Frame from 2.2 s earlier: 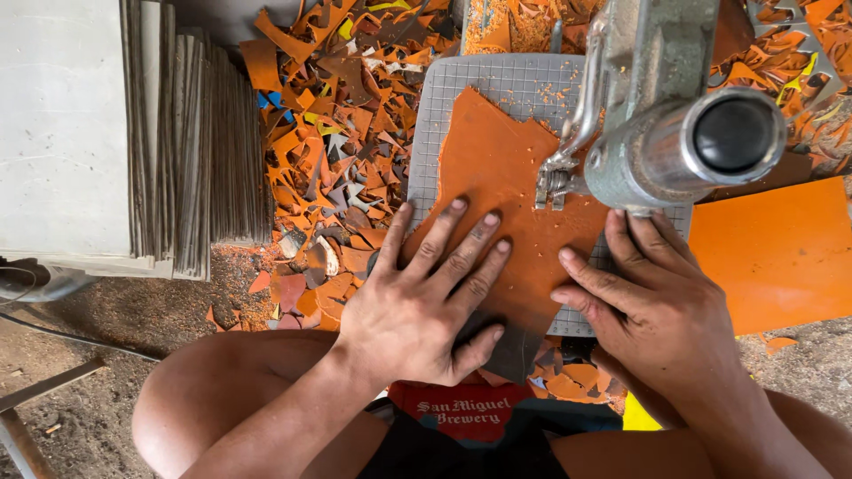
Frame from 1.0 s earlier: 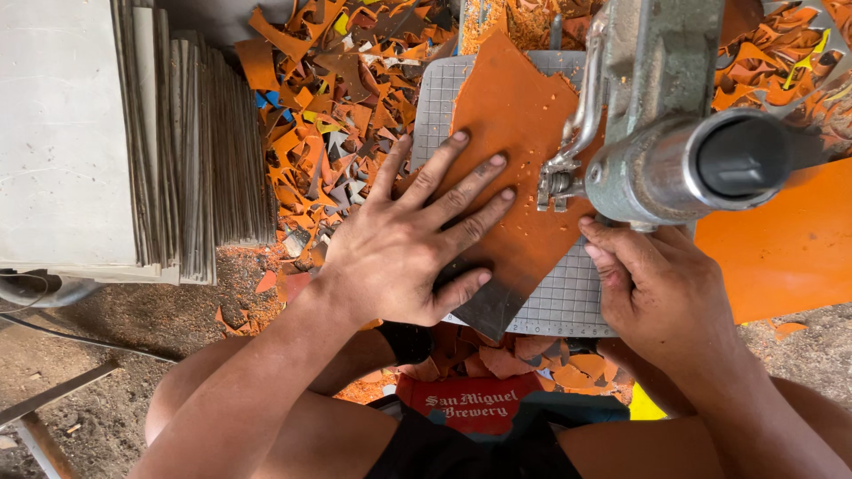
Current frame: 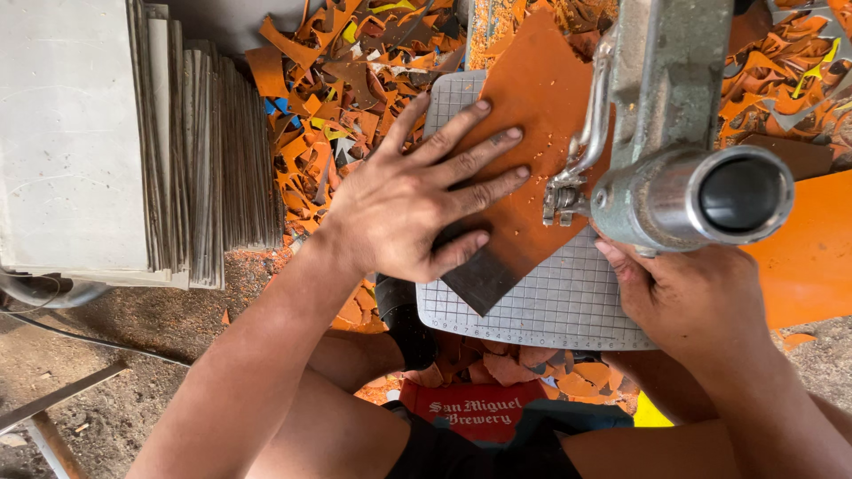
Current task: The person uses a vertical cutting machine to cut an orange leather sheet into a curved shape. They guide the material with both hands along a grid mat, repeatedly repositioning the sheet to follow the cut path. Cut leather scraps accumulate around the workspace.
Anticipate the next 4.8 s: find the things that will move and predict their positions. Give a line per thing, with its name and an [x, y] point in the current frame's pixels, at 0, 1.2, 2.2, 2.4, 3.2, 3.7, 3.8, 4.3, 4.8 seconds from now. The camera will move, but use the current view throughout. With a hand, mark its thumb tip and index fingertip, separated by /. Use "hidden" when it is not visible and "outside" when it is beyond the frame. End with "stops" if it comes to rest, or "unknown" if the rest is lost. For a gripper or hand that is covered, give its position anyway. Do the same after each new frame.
orange leather sheet with dark edge: [530, 157] [558, 135] [587, 145] [588, 147] [598, 140] [589, 90] [591, 80] [592, 33] [542, 126]
left hand: [485, 236]/[523, 171] [516, 224]/[518, 149] [523, 182]/[550, 96] [528, 173]/[554, 90] [549, 136]/[560, 71] [534, 127]/[536, 32] [539, 114]/[531, 20] outside unknown
right hand: [613, 256]/[609, 237] [609, 253]/[650, 201] [571, 259]/[645, 216] [559, 252]/[645, 202] [585, 223]/[634, 187] [636, 177]/[680, 118] [640, 194]/[689, 135] [691, 242]/[711, 233] [627, 221]/[635, 165]

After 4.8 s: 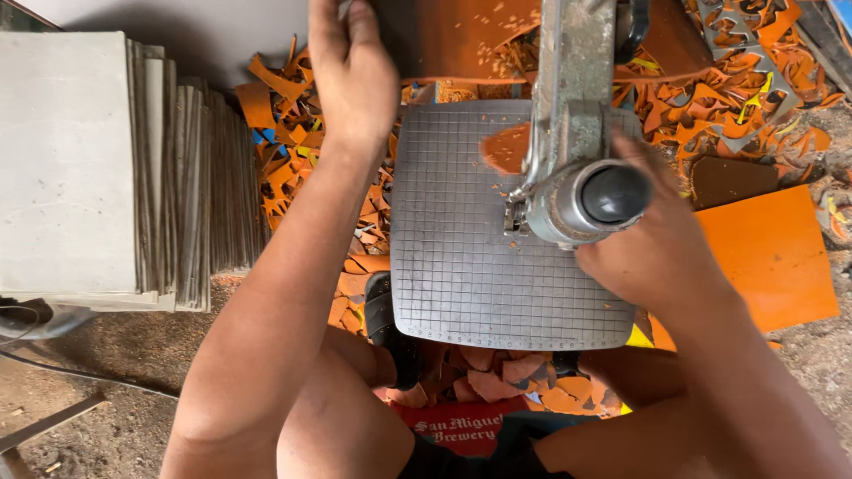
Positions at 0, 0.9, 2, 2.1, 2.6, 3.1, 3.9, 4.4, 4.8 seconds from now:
orange leather sheet with dark edge: [500, 152] [443, 271] [567, 287] [567, 281] [580, 263] [583, 250] [593, 246] [594, 233] [596, 230]
right hand: [582, 234]/[584, 184] [475, 378]/[459, 309] [587, 348]/[568, 246] [594, 327]/[565, 243] [559, 363]/[566, 239] [569, 347]/[563, 210] [599, 326]/[604, 276] [587, 320]/[591, 249] [580, 319]/[578, 206]

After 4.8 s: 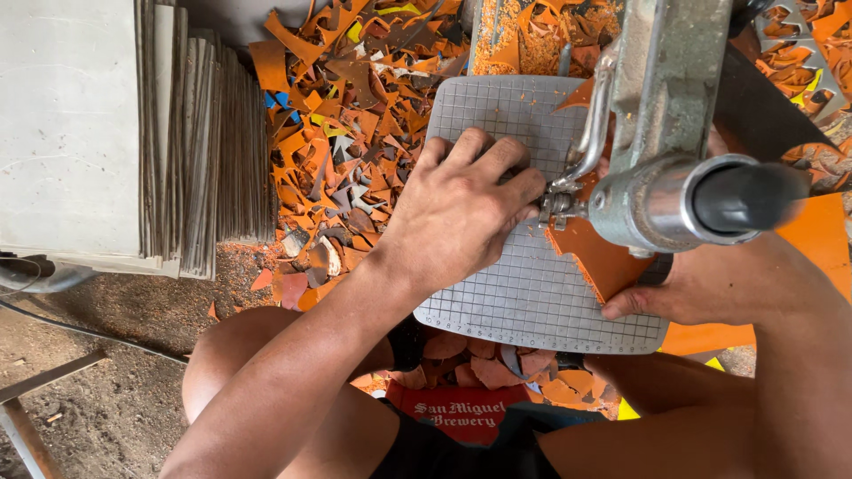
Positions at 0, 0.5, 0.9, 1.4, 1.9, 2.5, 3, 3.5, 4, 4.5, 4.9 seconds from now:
orange leather sheet with dark edge: [636, 226] [654, 212] [689, 196] [691, 226] [691, 226] [669, 226] [589, 309] [563, 330] [578, 321] [578, 318] [571, 317]
left hand: [526, 214]/[533, 188] [534, 199]/[539, 161] [533, 187]/[547, 151] [540, 171]/[559, 153] [528, 159]/[560, 152] [496, 144]/[539, 133] [453, 135]/[454, 93] [562, 421]/[514, 278] [567, 406]/[517, 279] [566, 401]/[518, 280] [551, 371]/[510, 261]
right hand: [605, 318]/[614, 198] [575, 329]/[610, 206] [547, 315]/[614, 211] [520, 296]/[608, 204] [518, 281]/[602, 202] [628, 293]/[696, 179] [574, 355]/[672, 275] [569, 378]/[610, 295] [591, 357]/[625, 275] [592, 351]/[630, 273] [577, 425]/[598, 328]

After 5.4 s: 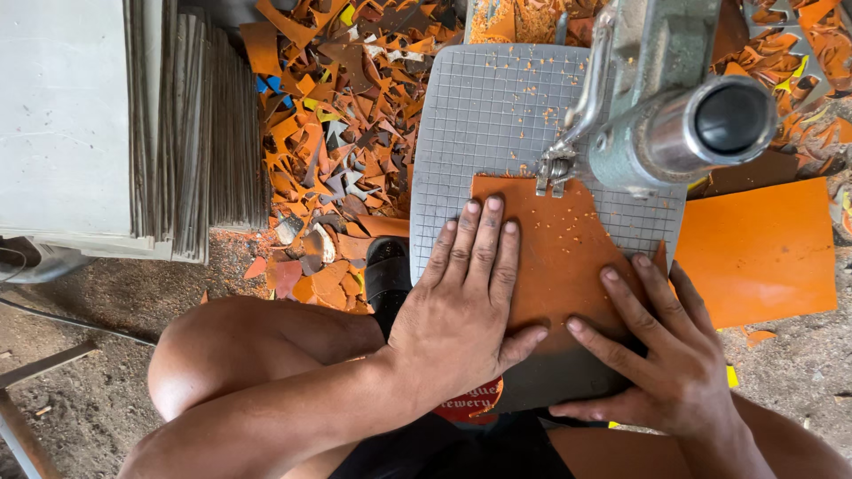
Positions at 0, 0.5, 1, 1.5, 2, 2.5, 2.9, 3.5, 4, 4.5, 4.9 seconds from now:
orange leather sheet with dark edge: [562, 282] [560, 274] [558, 257] [556, 247] [560, 243] [556, 241] [559, 234] [544, 224] [525, 212] [520, 208] [522, 205]
left hand: [543, 329]/[504, 224] [546, 313]/[507, 209] [543, 294]/[507, 190] [519, 398]/[509, 288] [511, 373]/[505, 283] [483, 350]/[495, 270] [485, 344]/[498, 262] [453, 310]/[496, 228] [424, 257]/[476, 189] [426, 229]/[433, 137] [544, 321]/[520, 246]
right hand: [556, 409]/[575, 321] [554, 397]/[575, 311] [540, 383]/[569, 296] [529, 375]/[562, 283] [549, 375]/[568, 286] [567, 367]/[581, 287] [570, 357]/[586, 276] [522, 339]/[558, 258] [479, 306]/[529, 235] [508, 286]/[562, 221] [619, 207]/[617, 184]

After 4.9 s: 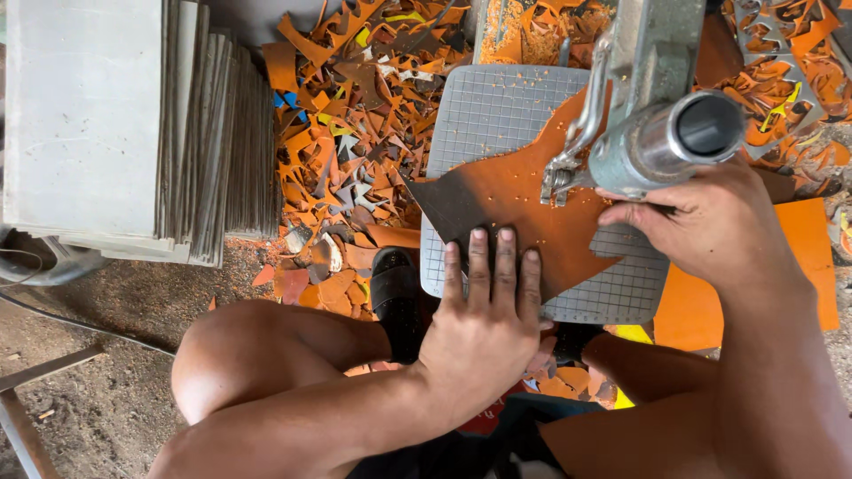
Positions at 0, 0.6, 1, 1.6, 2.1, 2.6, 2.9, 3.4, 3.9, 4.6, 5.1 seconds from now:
orange leather sheet with dark edge: [526, 213] [531, 197] [535, 181] [549, 171] [547, 164] [543, 159] [546, 148] [550, 129] [549, 111] [532, 58] [478, 79]
left hand: [546, 324]/[524, 251] [513, 289]/[511, 227] [457, 232]/[499, 199] [483, 237]/[500, 181] [483, 234]/[503, 172] [482, 233]/[506, 167] [483, 226]/[510, 157] [486, 207]/[511, 138] [492, 188]/[513, 121] [499, 96]/[492, 14] [450, 133]/[386, 54]
right hand: [618, 217]/[616, 194] [613, 223]/[613, 201] [616, 255]/[642, 209] [587, 263]/[621, 220] [582, 255]/[623, 217] [582, 252]/[615, 205] [584, 248]/[615, 210] [585, 235]/[631, 185] [595, 212]/[631, 155] [733, 139]/[728, 129] [633, 268]/[634, 247]

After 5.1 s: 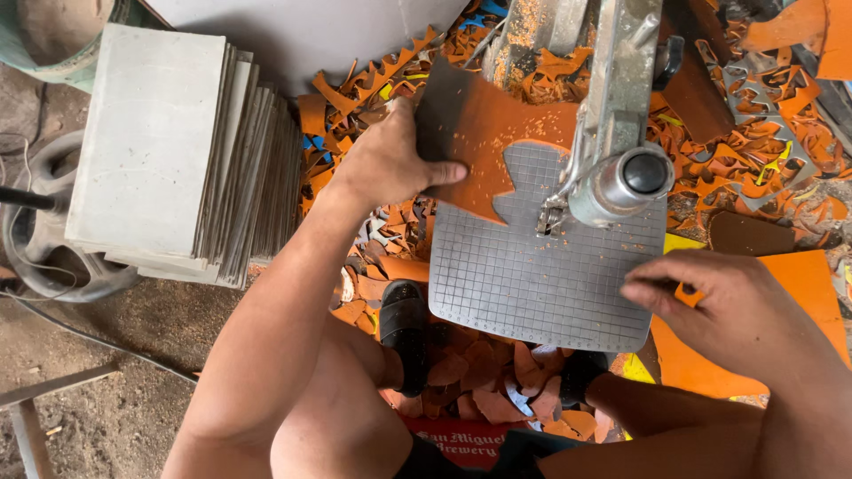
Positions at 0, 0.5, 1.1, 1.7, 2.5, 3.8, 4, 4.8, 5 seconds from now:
orange leather sheet with dark edge: [486, 133] [493, 292] [581, 299] [577, 295] [562, 282] [583, 274] [582, 269] [587, 248] [588, 246]
left hand: [460, 176]/[408, 110] [452, 302]/[445, 246] [483, 271]/[508, 242] [505, 257]/[515, 211] [505, 241]/[534, 189] [505, 228]/[517, 177] [501, 230]/[523, 184] [510, 245]/[508, 190] [513, 246]/[507, 191]
right hand: [624, 302]/[625, 283] [555, 329]/[557, 295] [580, 348]/[625, 253] [566, 395]/[585, 290] [517, 374]/[567, 289] [590, 348]/[600, 247] [577, 338]/[610, 252] [573, 295]/[595, 240] [577, 291]/[597, 240]

